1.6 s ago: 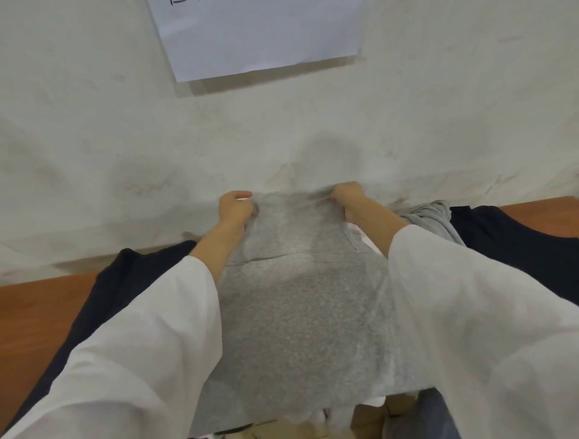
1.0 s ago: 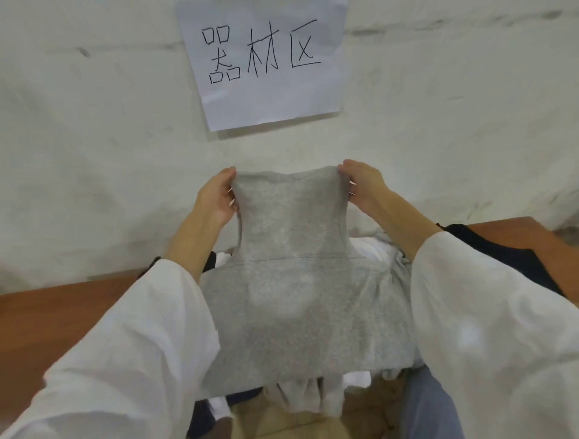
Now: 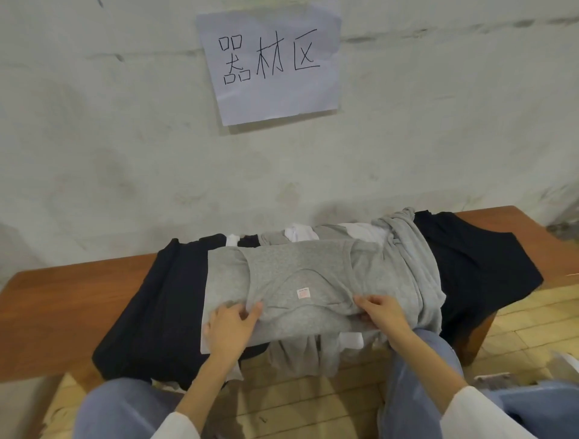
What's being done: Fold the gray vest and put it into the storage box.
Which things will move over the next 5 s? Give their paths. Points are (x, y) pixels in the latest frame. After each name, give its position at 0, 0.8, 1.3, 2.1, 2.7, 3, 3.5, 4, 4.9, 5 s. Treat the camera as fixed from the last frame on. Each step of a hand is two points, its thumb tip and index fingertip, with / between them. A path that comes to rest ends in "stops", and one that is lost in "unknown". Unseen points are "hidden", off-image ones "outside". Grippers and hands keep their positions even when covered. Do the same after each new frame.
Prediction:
gray vest: (294, 288) (294, 291) (292, 292) (290, 287) (298, 288) (296, 290) (287, 288) (301, 289) (260, 292) (258, 291)
left hand: (259, 302)/(244, 327) (269, 303)/(264, 295) (258, 248)/(259, 247) (329, 324)/(324, 288) (356, 313)/(357, 287) (352, 291)/(359, 287) (349, 274)/(343, 258) (374, 295)/(384, 266) (229, 295)/(228, 308) (232, 301)/(228, 309)
right hand: (352, 298)/(359, 311) (338, 291)/(355, 295) (334, 236)/(340, 235) (376, 290)/(374, 286) (386, 306)/(384, 305) (379, 289)/(377, 285) (351, 259)/(344, 261) (362, 249)/(363, 264) (243, 239)/(243, 234) (239, 242)/(240, 242)

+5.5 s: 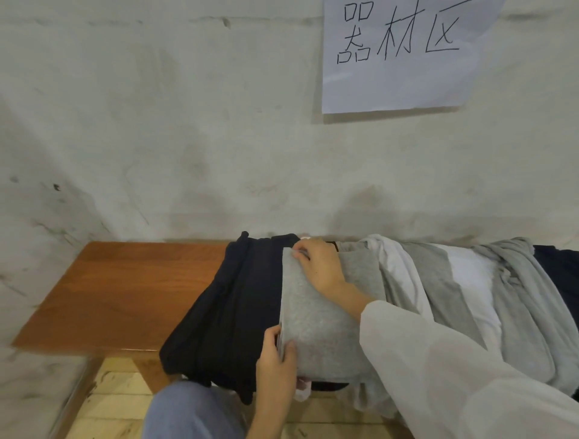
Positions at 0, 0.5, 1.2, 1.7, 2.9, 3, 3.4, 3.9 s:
gray vest: (329, 317) (341, 317) (339, 320) (346, 328) outside outside outside outside
left hand: (289, 339)/(285, 326) (339, 309)/(339, 287) (382, 362)/(350, 317) (291, 313)/(283, 312) outside outside outside outside
right hand: (295, 249)/(294, 249) (359, 264)/(360, 247) (370, 315)/(360, 288) (381, 317)/(392, 326) outside outside outside outside

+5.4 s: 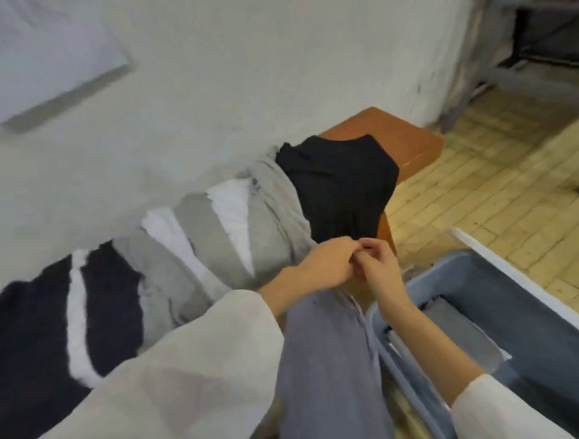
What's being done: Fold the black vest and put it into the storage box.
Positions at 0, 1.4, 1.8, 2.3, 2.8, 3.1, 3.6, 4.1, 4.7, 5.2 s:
black vest: (34, 339) outside outside (104, 293) (168, 310) (148, 329) (163, 289) (159, 292) (168, 277) (161, 278)
left hand: (351, 262)/(360, 255) outside outside outside/(16, 238) (101, 282)/(141, 298) (104, 271)/(95, 293) (100, 229)/(104, 223) (98, 289)/(96, 298) (110, 321)/(115, 308) (71, 315)/(94, 314)
right hand: (355, 252)/(355, 243) (10, 325)/(24, 324) outside (55, 193)/(75, 200) (118, 247)/(136, 270) (109, 297)/(71, 315) (153, 208)/(181, 204) (168, 251)/(169, 256) (190, 247)/(209, 251) (196, 241)/(196, 244)

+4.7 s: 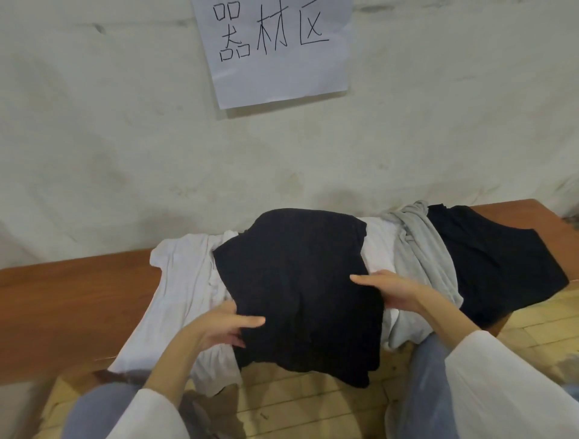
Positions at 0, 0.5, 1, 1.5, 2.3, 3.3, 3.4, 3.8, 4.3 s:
black vest: (303, 290) (306, 293) (311, 301) (320, 334) (307, 271) (289, 211) (292, 262) (300, 291) (301, 290)
left hand: (268, 319)/(263, 303) (239, 299)/(251, 304) (201, 304)/(200, 302) (244, 401)/(241, 382) (220, 314)/(220, 322) (179, 198)/(177, 219) (188, 268)/(179, 292) (203, 308)/(202, 310) (201, 258)/(197, 258)
right hand: (348, 277)/(349, 283) (370, 280)/(353, 277) (404, 323)/(406, 296) (413, 380)/(413, 337) (392, 279)/(392, 272) (421, 194)/(418, 198) (408, 242)/(405, 244) (398, 285)/(405, 276) (403, 253)/(405, 255)

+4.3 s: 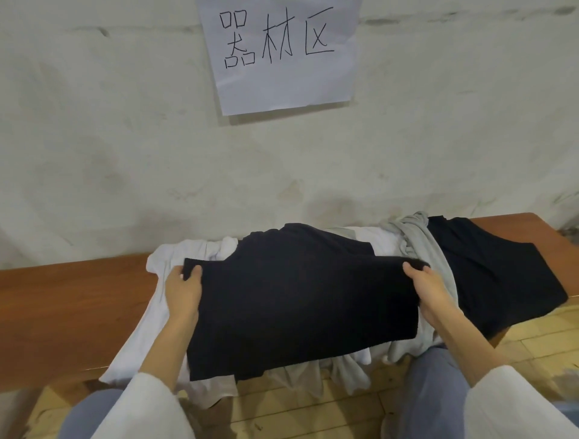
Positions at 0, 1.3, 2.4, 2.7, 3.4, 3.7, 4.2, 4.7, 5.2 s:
black vest: (300, 300) (294, 301) (291, 307) (295, 306) (294, 305) (293, 303) (285, 300) (290, 286) (290, 289)
left hand: (199, 266)/(195, 266) (205, 352)/(196, 354) (169, 393)/(169, 393) (188, 288)/(181, 287) (180, 276)/(178, 262) (252, 229)/(247, 240) (245, 225)/(238, 226) (251, 196)/(248, 188) (235, 213)/(234, 206)
right hand: (403, 265)/(406, 267) (387, 318)/(383, 314) (416, 311)/(420, 313) (381, 257)/(392, 251) (369, 260)/(368, 259) (323, 223)/(322, 221) (307, 217)/(310, 219) (309, 191)/(308, 187) (321, 226)/(329, 195)

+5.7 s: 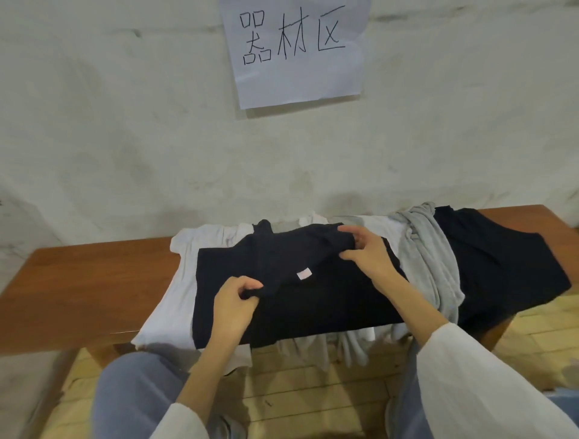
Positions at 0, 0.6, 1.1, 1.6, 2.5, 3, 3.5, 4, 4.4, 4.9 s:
black vest: (297, 285) (302, 287) (299, 290) (298, 288) (245, 292) (246, 292) (243, 291) (249, 291) (255, 292) (251, 289)
left hand: (255, 296)/(261, 285) (257, 336)/(266, 334) (380, 332)/(371, 307) (391, 286)/(388, 268) (215, 318)/(219, 314) (194, 298)/(199, 298) (200, 290)/(188, 273) (263, 280)/(254, 270) (223, 280)/(216, 270) (216, 281)/(215, 281)
right hand: (340, 256)/(339, 227) (379, 317)/(356, 317) (403, 309)/(408, 311) (415, 265)/(383, 276) (232, 262)/(240, 251) (226, 228)/(228, 230) (253, 253)/(260, 232) (264, 278)/(268, 261) (284, 269)/(290, 252) (284, 267)/(288, 268)

